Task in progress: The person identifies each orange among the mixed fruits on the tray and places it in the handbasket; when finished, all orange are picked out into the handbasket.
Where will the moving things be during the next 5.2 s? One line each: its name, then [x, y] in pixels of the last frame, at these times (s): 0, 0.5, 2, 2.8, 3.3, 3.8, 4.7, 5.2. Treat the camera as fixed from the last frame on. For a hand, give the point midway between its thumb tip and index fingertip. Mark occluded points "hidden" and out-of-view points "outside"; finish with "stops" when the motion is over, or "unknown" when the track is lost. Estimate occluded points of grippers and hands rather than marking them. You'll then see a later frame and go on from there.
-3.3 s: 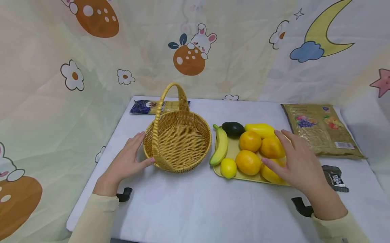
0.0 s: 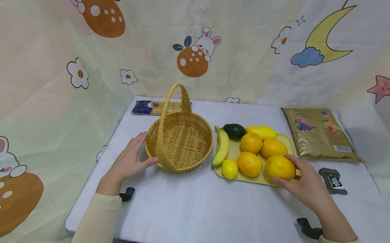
yellowish orange: [280, 168] [277, 159] [240, 135] [216, 130] [202, 122] [194, 121] [172, 124] [168, 127]
right hand: [281, 168] [278, 159] [242, 136] [217, 130] [202, 123] [193, 123] [171, 124] [167, 129]

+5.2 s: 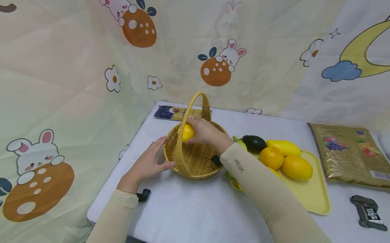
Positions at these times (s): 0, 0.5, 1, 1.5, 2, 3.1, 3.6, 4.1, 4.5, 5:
yellowish orange: [187, 132] [186, 136] [186, 140] [185, 140] [187, 139] stops
right hand: [186, 134] [186, 136] [185, 140] [185, 140] [185, 136] [225, 122] [246, 130] [261, 142] [268, 154] [270, 168]

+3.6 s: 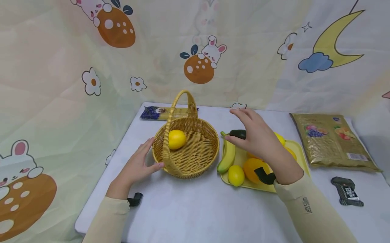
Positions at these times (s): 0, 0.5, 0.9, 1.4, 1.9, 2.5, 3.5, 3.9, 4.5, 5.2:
round orange: [255, 171] [255, 171] [255, 171] [255, 171] [255, 171] [258, 172] [260, 176] [264, 173] [262, 167] [256, 157]
right hand: [230, 125] [246, 136] [253, 146] [256, 160] [257, 168] [257, 170] [259, 174] [263, 170] [262, 164] [259, 153]

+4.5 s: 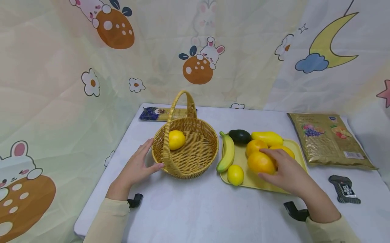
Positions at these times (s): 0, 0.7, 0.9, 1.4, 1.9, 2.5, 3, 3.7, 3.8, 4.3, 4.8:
round orange: [261, 164] [257, 153] [253, 149] [242, 141] [235, 133] [223, 126] [208, 122] [195, 122] [194, 122] [191, 125] [188, 127]
right hand: [261, 163] [258, 152] [253, 148] [243, 140] [235, 133] [223, 126] [208, 121] [194, 121] [193, 122] [191, 124] [188, 126]

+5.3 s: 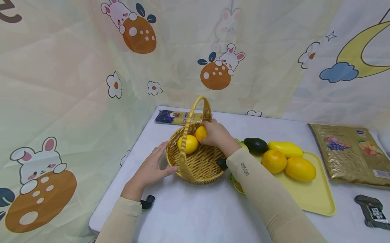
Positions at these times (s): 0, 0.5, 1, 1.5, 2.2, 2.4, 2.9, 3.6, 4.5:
right hand: [202, 132] [202, 136] [203, 137] [207, 134] [224, 123] [235, 122] [264, 127] [293, 144] [301, 162]

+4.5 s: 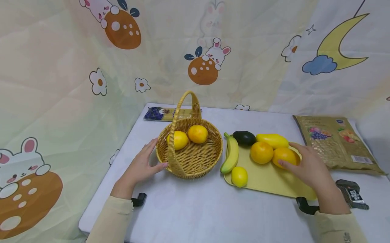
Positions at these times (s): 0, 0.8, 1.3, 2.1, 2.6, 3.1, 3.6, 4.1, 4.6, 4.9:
oval orange: [286, 158] [285, 158] [286, 160] [288, 160] [289, 154] [287, 148] [280, 140] [267, 135] [251, 130] [241, 128]
right hand: [286, 152] [286, 155] [287, 158] [290, 158] [291, 152] [291, 145] [283, 139] [271, 133] [253, 128] [243, 126]

